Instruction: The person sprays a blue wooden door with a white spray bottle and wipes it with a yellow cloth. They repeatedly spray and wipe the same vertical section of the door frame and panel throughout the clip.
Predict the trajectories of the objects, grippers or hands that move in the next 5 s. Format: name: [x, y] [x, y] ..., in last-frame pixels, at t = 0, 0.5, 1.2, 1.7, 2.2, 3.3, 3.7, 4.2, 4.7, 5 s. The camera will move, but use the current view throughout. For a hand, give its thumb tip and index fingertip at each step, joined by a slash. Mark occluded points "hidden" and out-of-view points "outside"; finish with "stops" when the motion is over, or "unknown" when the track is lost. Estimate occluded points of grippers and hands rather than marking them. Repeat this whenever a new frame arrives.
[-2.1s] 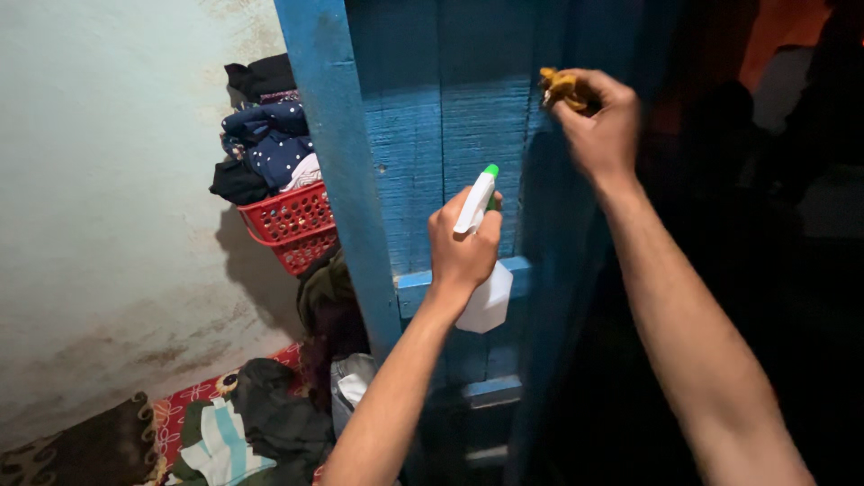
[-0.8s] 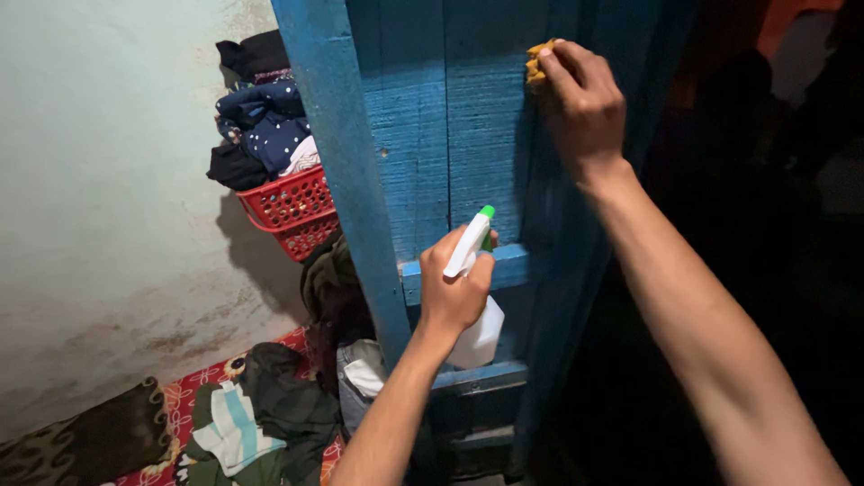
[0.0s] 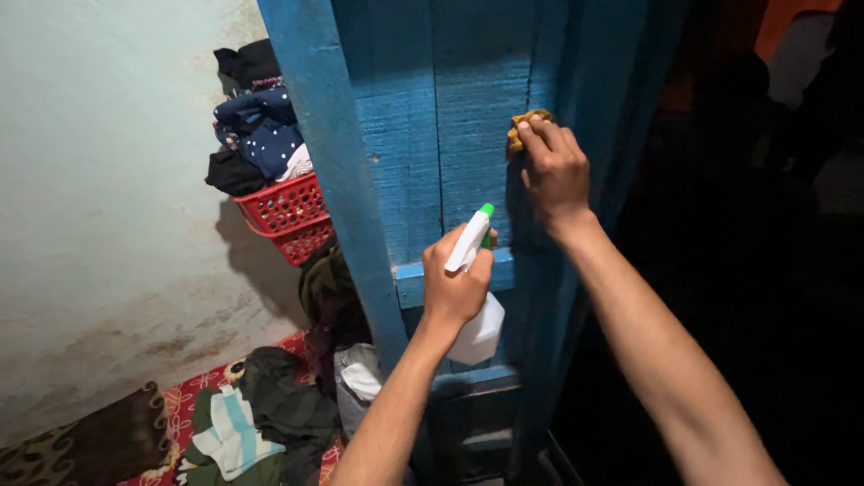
white spray bottle with green nozzle: [473, 289] [473, 297] [472, 306] [476, 304] [474, 262] [444, 235] [442, 238] [459, 234] [458, 240] [455, 244]
yellow cloth: [528, 130] [529, 156] [529, 171] [529, 199] [526, 197] [536, 196] [522, 210] hidden hidden hidden
left hand: [482, 249]/[492, 236] [483, 257]/[493, 245] [480, 265]/[490, 253] [484, 261]/[493, 250] [476, 224]/[496, 203] [442, 202]/[468, 188] [442, 203]/[467, 184] [463, 199]/[485, 181] [463, 205]/[485, 186] [461, 210]/[482, 190]
right hand: [534, 158]/[523, 123] [531, 182]/[523, 150] [529, 197]/[522, 168] [529, 226]/[521, 195] [525, 219]/[519, 193] [521, 219]/[521, 203] [518, 213]/[513, 196] [608, 3]/outside outside [604, 9]/[606, 13]

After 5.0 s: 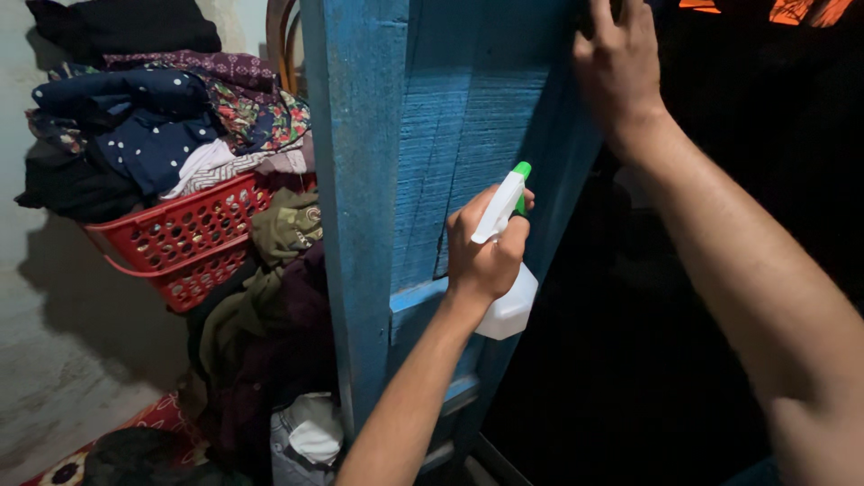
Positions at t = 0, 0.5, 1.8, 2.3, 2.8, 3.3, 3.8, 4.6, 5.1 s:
white spray bottle with green nozzle: [504, 257] [498, 258] [513, 264] [509, 266] [503, 267] [507, 278] [502, 289] [499, 294] [497, 302]
yellow cloth: hidden hidden hidden [554, 78] [547, 93] [576, 41] hidden hidden hidden
left hand: [515, 218]/[530, 197] [509, 217]/[522, 197] [518, 226]/[534, 206] [513, 227]/[529, 207] [508, 227]/[522, 207] [512, 238]/[530, 226] [505, 250]/[518, 241] [499, 262]/[508, 241] [497, 270]/[506, 250]
right hand: [596, 29]/[597, 33] [582, 62]/[577, 55] [584, 59]/[575, 49] [584, 87]/[576, 74] [566, 112]/[560, 84] [598, 51]/[589, 41] [611, 33]/[621, 60] [641, 39]/[627, 57] [600, 97]/[584, 87]

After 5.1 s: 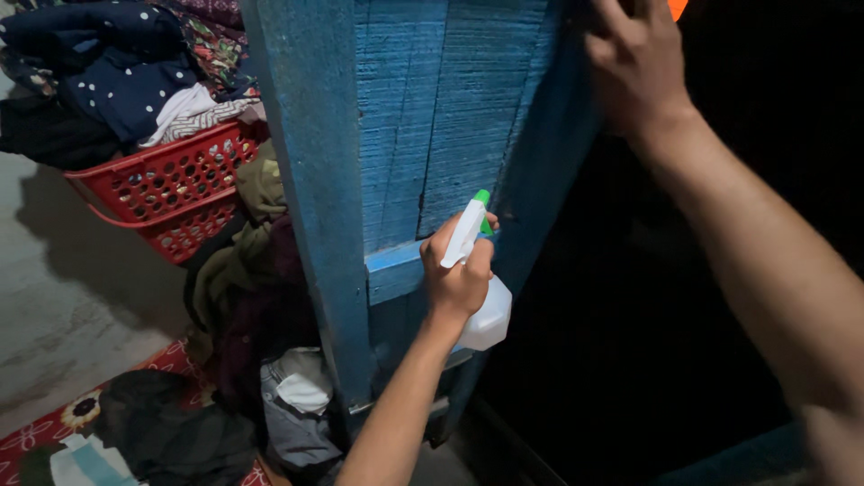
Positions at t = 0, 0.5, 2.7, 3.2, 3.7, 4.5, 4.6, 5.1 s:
white spray bottle with green nozzle: [478, 275] [479, 281] [481, 301] [469, 309] [465, 311] [459, 316] stops
yellow cloth: hidden [577, 63] hidden hidden hidden [538, 136] [536, 144] [533, 166]
left hand: [479, 242]/[491, 220] [482, 247]/[496, 225] [484, 262]/[497, 254] [471, 271]/[483, 263] [468, 277]/[477, 262] [461, 282]/[469, 265] stops
right hand: [611, 45]/[593, 32] [568, 102]/[564, 93] unknown

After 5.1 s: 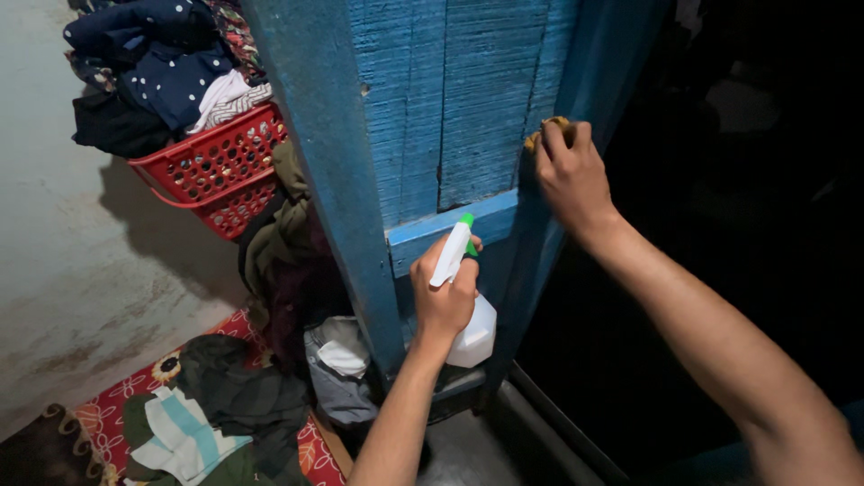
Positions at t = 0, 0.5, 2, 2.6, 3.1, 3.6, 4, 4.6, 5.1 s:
white spray bottle with green nozzle: [464, 296] [464, 297] [477, 306] [431, 308] [409, 312] [403, 325] [392, 302] [372, 265] [406, 249]
yellow cloth: [548, 134] [539, 155] [515, 190] [487, 183] [414, 136] [406, 141] [423, 204] [428, 220] [441, 206]
left hand: [466, 260]/[476, 243] [464, 262]/[475, 245] [478, 266]/[488, 250] [423, 276]/[412, 244] [390, 270]/[379, 246] [387, 288]/[378, 269] [351, 261]/[362, 241] [328, 219]/[326, 192] [392, 212]/[393, 158]
right hand: [552, 160]/[545, 135] [542, 178]/[537, 153] [521, 202]/[523, 188] [496, 187]/[486, 178] [425, 140]/[416, 127] [418, 144]/[409, 128] [433, 210]/[433, 180] [406, 332]/[413, 236] [475, 299]/[401, 241]

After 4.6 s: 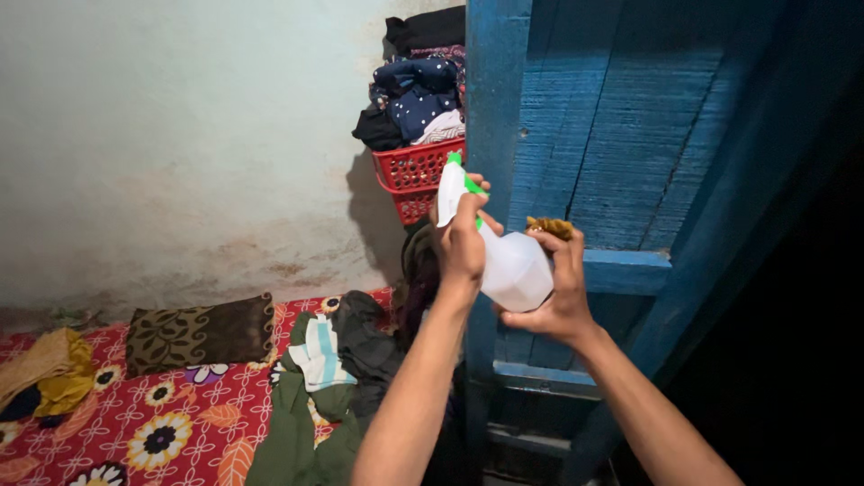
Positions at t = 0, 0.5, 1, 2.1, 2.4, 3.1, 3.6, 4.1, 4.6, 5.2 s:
white spray bottle with green nozzle: [493, 243] [521, 238] [544, 222] [510, 243] [507, 218] [480, 219] [480, 233] [480, 239] [481, 243] [475, 249]
yellow cloth: [549, 228] [565, 222] [580, 216] [566, 160] [547, 54] [521, 41] [508, 74] [496, 87] [498, 58] [486, 97]
left hand: [476, 197]/[483, 181] [517, 200]/[534, 166] [536, 185]/[546, 200] [529, 230]/[516, 210] [522, 217]/[501, 184] [499, 207]/[472, 174] [495, 218]/[474, 170] [494, 225]/[474, 179] [491, 227]/[472, 183] [490, 228]/[470, 192]
right hand: [498, 308]/[532, 235] [561, 300]/[525, 243] [543, 287]/[563, 223] [560, 174]/[575, 134] [541, 63]/[543, 40] [527, 64]/[510, 39] [515, 98]/[507, 70] [503, 108]/[494, 84] [504, 81]/[496, 65] [490, 121]/[483, 102]

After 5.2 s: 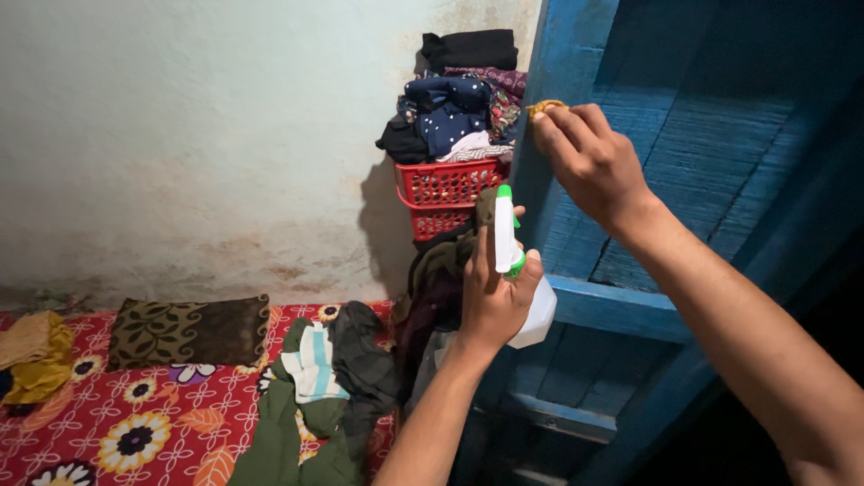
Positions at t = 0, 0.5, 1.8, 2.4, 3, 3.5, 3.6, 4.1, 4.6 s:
white spray bottle with green nozzle: [518, 273] [521, 279] [512, 293] [507, 305] [503, 316] stops
yellow cloth: [544, 111] [547, 88] [530, 136] [528, 137] [536, 133] [524, 161] [523, 164] [519, 185] [524, 148]
left hand: [539, 252]/[518, 210] [540, 259]/[517, 218] [531, 270]/[513, 241] [525, 285]/[507, 249] [522, 299]/[508, 262] [517, 306]/[506, 270] stops
right hand: [544, 136]/[541, 115] [552, 109]/[550, 91] [531, 159]/[527, 140] [541, 161]/[525, 136] [538, 154]/[533, 136] [526, 185]/[520, 165] [525, 189]/[518, 169] [523, 210]/[514, 190] [531, 167]/[526, 147]

